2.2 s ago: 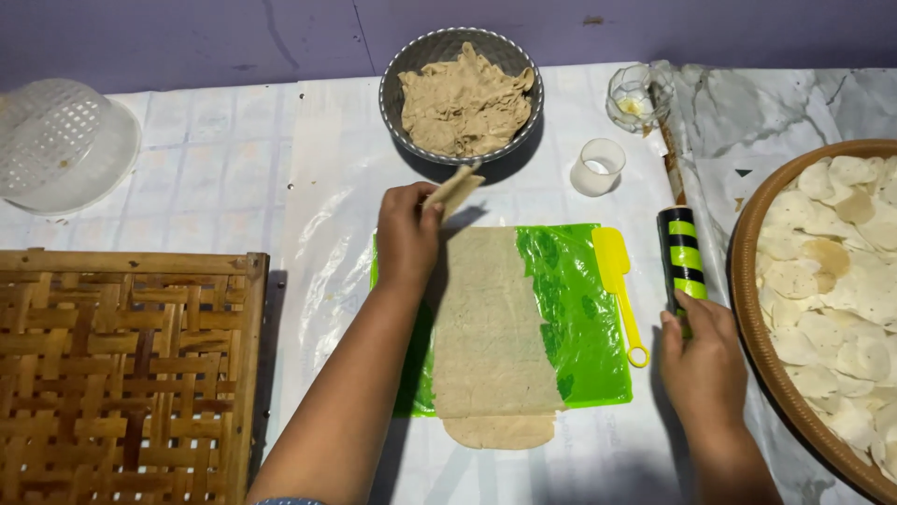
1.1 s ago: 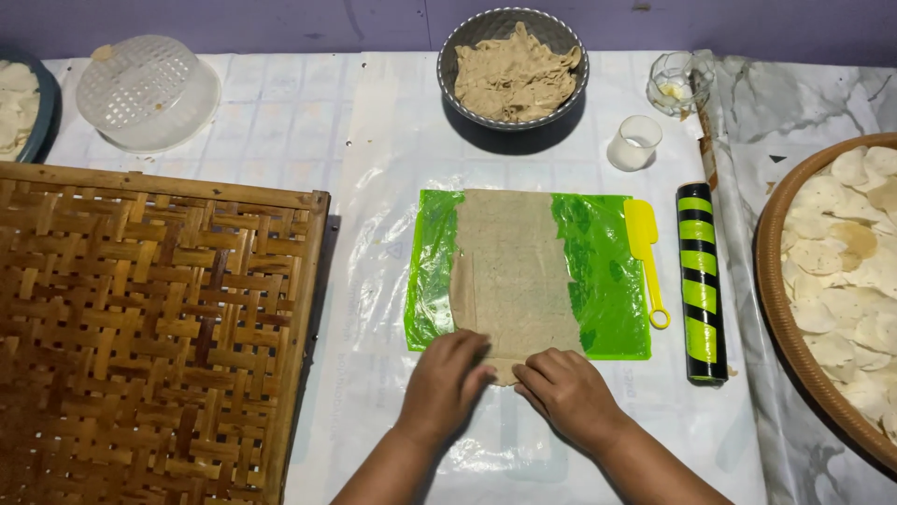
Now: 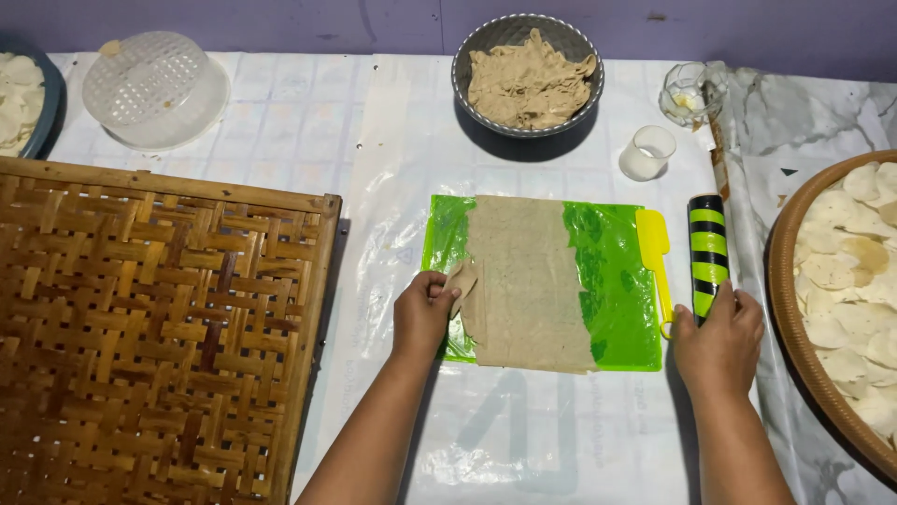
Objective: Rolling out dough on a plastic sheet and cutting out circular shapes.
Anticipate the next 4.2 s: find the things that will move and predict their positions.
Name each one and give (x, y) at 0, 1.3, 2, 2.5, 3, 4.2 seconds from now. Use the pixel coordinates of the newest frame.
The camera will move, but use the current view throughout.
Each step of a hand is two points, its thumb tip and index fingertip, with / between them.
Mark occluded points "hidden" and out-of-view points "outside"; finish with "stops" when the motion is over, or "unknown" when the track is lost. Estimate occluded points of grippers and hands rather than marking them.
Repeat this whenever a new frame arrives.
green and black striped rolling pin: (712, 288) (474, 275) (461, 265) (469, 287) (473, 342) (475, 229)
left hand: (453, 296)/(448, 288) (434, 225)/(426, 202) (428, 202)/(410, 180) (429, 226)/(415, 197) (399, 360)/(407, 321) (430, 231)/(423, 197)
right hand: (682, 314)/(723, 285) (488, 254)/(495, 229) (484, 238)/(509, 208) (501, 234)/(517, 207) (504, 369)/(500, 320) (493, 256)/(528, 215)

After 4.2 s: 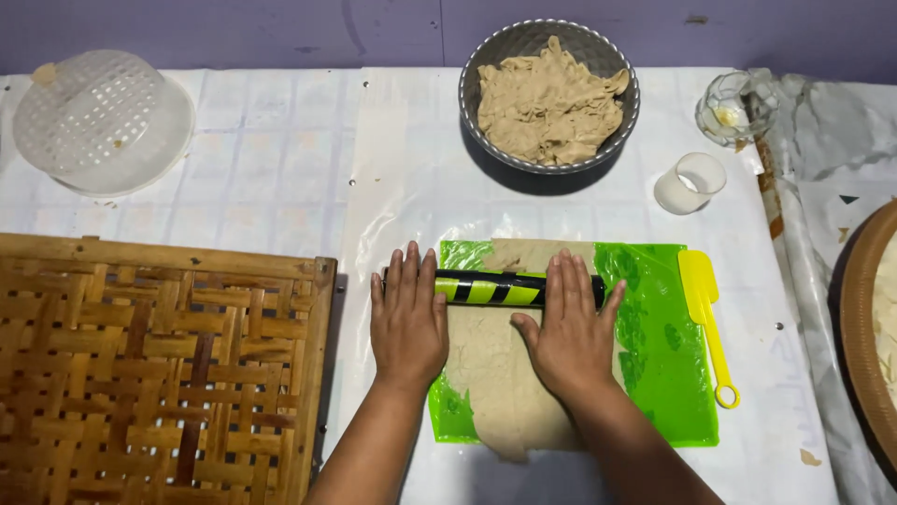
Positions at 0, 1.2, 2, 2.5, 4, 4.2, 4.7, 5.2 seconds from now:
green and black striped rolling pin: (495, 289) (495, 299) (493, 310) (512, 347) (408, 325) (413, 340) (406, 346) (408, 336)
yellow plastic spatula: (708, 320) (708, 320) (708, 320) (708, 320) (668, 346) (571, 463) (615, 458) (602, 278)
left hand: (442, 293)/(431, 251) (458, 280)/(447, 245) (457, 302)/(438, 264) (470, 275)/(437, 232) (402, 385)/(378, 356) (410, 408)/(387, 384) outside/(516, 493) (428, 357)/(434, 331)
right hand: (514, 315)/(553, 264) (510, 297)/(542, 252) (542, 326)/(527, 284) (553, 276)/(562, 245) (688, 377)/(681, 346) (567, 467)/(558, 466) (622, 470)/(608, 445) (612, 290)/(597, 285)

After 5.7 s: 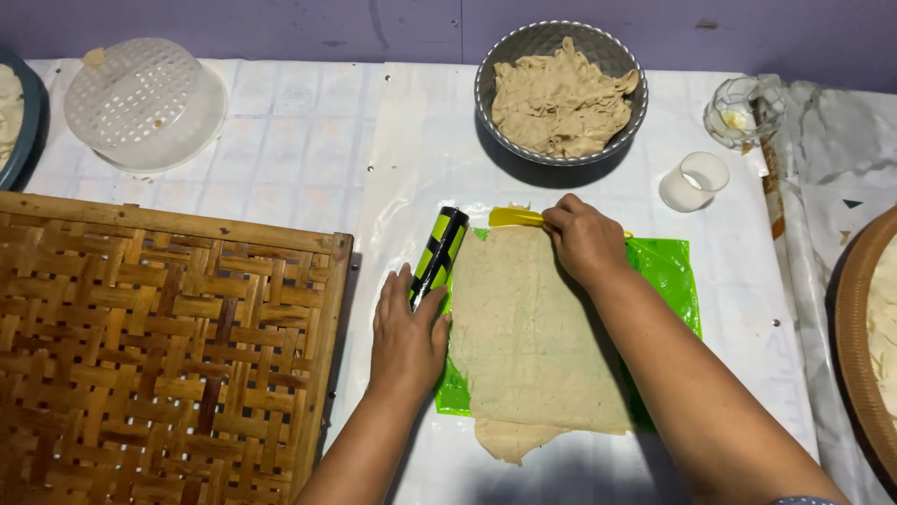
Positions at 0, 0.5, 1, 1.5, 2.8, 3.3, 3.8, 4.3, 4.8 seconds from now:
green and black striped rolling pin: (422, 297) (418, 303) (418, 303) (418, 303) (516, 280) (523, 367) (496, 373) (484, 333) (483, 378)
yellow plastic spatula: (551, 222) (652, 295) (671, 322) stops
small ragged dough scrap: (516, 208) (531, 218) (505, 270) (450, 432) (470, 369) hidden hidden hidden hidden
triangular dough offcut: (513, 440) (513, 440) (509, 439) (622, 427) hidden hidden hidden hidden hidden
left hand: (447, 320)/(444, 292) (512, 230)/(528, 199) (501, 274)/(500, 266) (455, 466)/(451, 441) (465, 370)/(460, 358) (380, 365)/(383, 335) (440, 336)/(428, 298) (444, 282)/(427, 247) (423, 359)/(418, 325)
right hand: (554, 227)/(544, 227) (653, 308)/(657, 292) (513, 485)/(519, 437) (602, 483)/(594, 469) (516, 307)/(512, 259) (523, 388)/(512, 340) (497, 365)/(523, 317) (485, 310)/(510, 259) (516, 356)/(528, 320)

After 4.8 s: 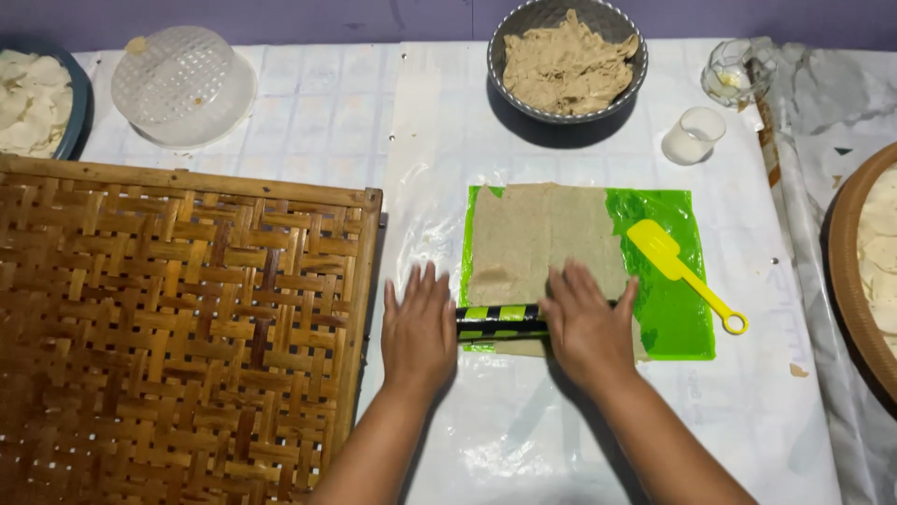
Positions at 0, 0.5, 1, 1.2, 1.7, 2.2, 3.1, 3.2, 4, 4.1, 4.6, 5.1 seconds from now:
green and black striped rolling pin: (510, 321) (513, 363) (516, 283) (512, 245) (514, 229) (514, 212) (518, 211) (515, 195) (518, 269) (525, 278) (518, 314) (506, 364)
left hand: (453, 305)/(446, 277) (465, 384)/(461, 345) (475, 260)/(462, 231) (477, 197)/(457, 180) (470, 197)/(457, 176) (480, 201)/(463, 175) (482, 201)/(467, 177) (481, 166)/(465, 152) (484, 195)/(459, 170) (483, 212)/(463, 184) (467, 293)/(457, 256) (457, 395)/(450, 346)
right hand: (540, 304)/(549, 274) (560, 376)/(541, 330) (530, 281)/(559, 248) (532, 203)/(549, 182) (522, 216)/(556, 186) (514, 226)/(547, 188) (526, 227)/(546, 188) (525, 187)/(546, 158) (542, 275)/(539, 247) (550, 222)/(555, 194) (548, 290)/(563, 254) (549, 391)/(571, 337)

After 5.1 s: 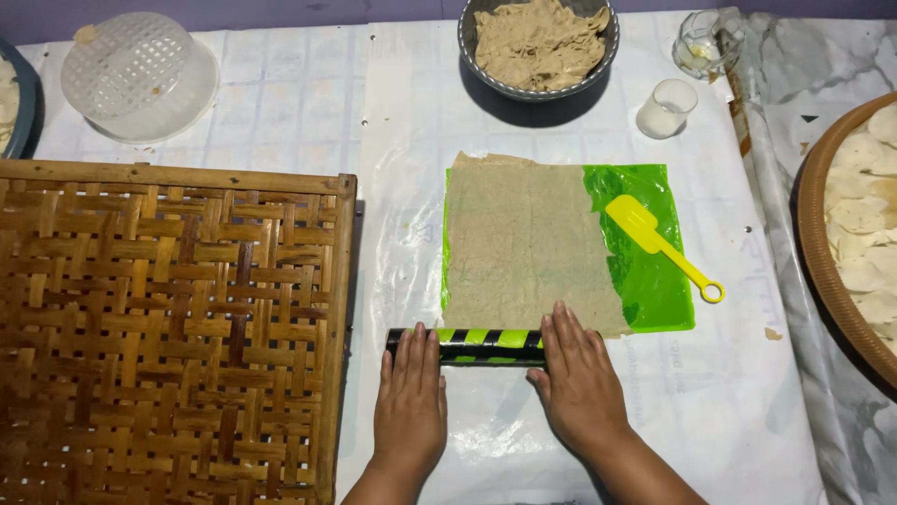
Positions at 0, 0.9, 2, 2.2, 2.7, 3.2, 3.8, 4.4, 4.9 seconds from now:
green and black striped rolling pin: (485, 346) (531, 419) (530, 446) (520, 439) (505, 430) (533, 421) (539, 395) (488, 263) (502, 259)
yellow plastic spatula: (660, 244) (609, 259) (554, 371) (506, 377) (504, 350) (574, 300) (612, 257) (650, 127) (564, 74)
thin dough trimming: hidden (471, 354) (471, 354) (471, 354) (470, 346) (567, 321) (618, 278) (600, 287) (600, 287)
left hand: (441, 382)/(431, 334) (477, 438)/(464, 403) (474, 456)/(472, 416) (473, 454)/(470, 415) (474, 445)/(471, 405) (483, 442)/(478, 403) (501, 428)/(482, 388) (480, 306)/(445, 281) (504, 113)/(470, 104)
right hand: (528, 372)/(546, 318) (629, 282)/(622, 265) (558, 371)/(566, 377) (511, 377)/(521, 379) (507, 372)/(496, 348) (564, 322)/(564, 318) (615, 275)/(615, 261) (657, 132)/(652, 141) (554, 74)/(552, 85)

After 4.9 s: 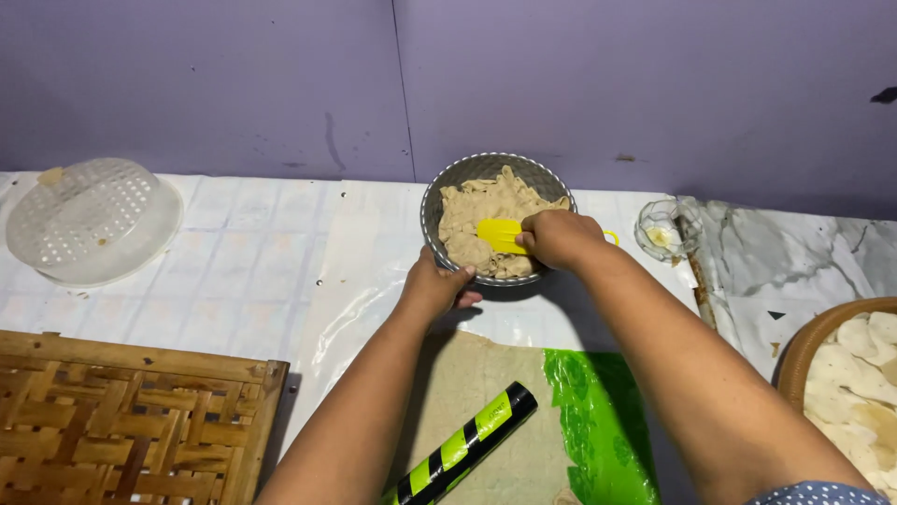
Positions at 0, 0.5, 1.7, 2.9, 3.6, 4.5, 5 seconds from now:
green and black striped rolling pin: (451, 460) (451, 460) (451, 460) (451, 460) (451, 460) (575, 457) (563, 442)
yellow plastic spatula: (535, 237) (506, 245) (511, 245) outside outside outside outside
lump of dough: hidden (464, 249) (468, 246) hidden (604, 479) (583, 471) (583, 471)
left hand: (470, 271)/(437, 250) (467, 268)/(430, 242) (467, 270)/(433, 239) (601, 472)/(612, 413) (623, 462)/(607, 391) (563, 487)/(554, 436) (534, 422)/(524, 379)
right hand: (525, 237)/(523, 243) (499, 245)/(511, 259) (504, 229)/(510, 252) outside outside (626, 442)/(643, 449) (612, 420)/(620, 401)

